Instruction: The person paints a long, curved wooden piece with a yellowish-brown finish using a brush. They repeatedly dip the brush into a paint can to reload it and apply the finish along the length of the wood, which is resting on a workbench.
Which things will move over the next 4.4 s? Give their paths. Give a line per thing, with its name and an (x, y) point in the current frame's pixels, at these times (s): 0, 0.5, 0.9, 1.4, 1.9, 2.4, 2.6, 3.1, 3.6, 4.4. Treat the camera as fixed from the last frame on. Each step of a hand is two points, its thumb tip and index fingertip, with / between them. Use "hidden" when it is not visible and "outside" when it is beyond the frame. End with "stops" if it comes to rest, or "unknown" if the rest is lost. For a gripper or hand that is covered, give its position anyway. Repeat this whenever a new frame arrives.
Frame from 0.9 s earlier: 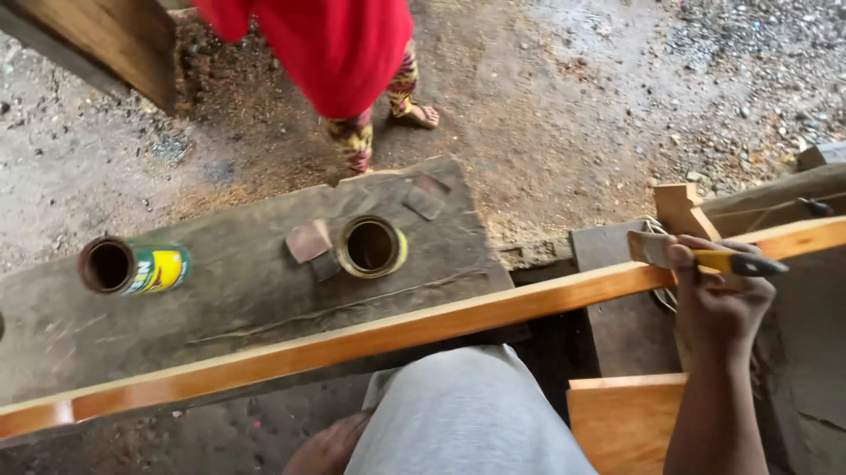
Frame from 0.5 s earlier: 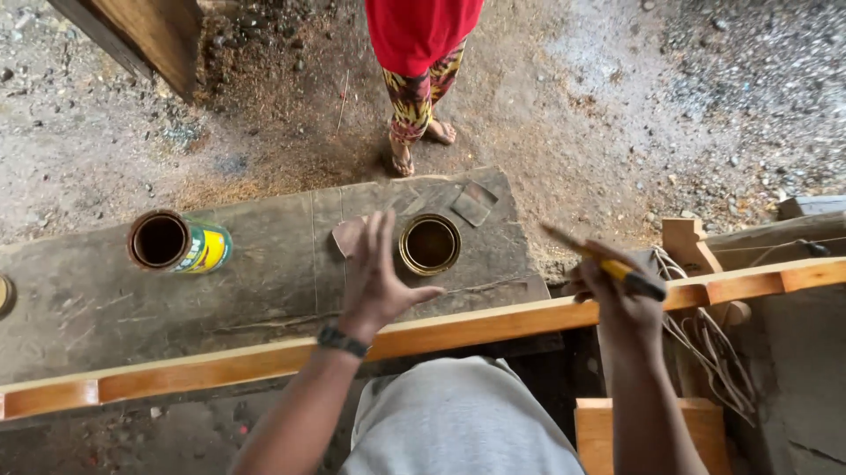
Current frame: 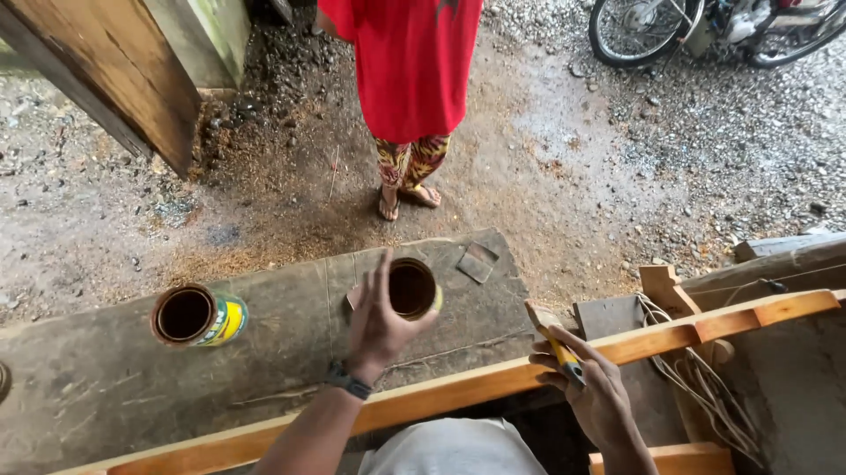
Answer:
paintbrush with yellow handle: (556, 346) (429, 285) (307, 288) (298, 299) stops
open yellow-green can with gold rim: (411, 290) (290, 293) stops
long varnished wooden piece: (423, 398) (423, 398) (423, 398) (423, 398) (423, 398) (423, 398) (423, 398) (423, 398) (423, 398) (370, 391)
left hand: (437, 310)/(382, 250) (308, 309)/(244, 262) (288, 347)/(214, 318) unknown
right hand: (573, 359)/(551, 329) (428, 321)/(434, 298) (310, 302)/(304, 296) (392, 302)/(396, 299) (565, 344)/(572, 319) (577, 400)/(575, 355) (538, 411)/(523, 362) (591, 316)/(594, 340) (541, 425)/(517, 373) (451, 425)/(429, 385)

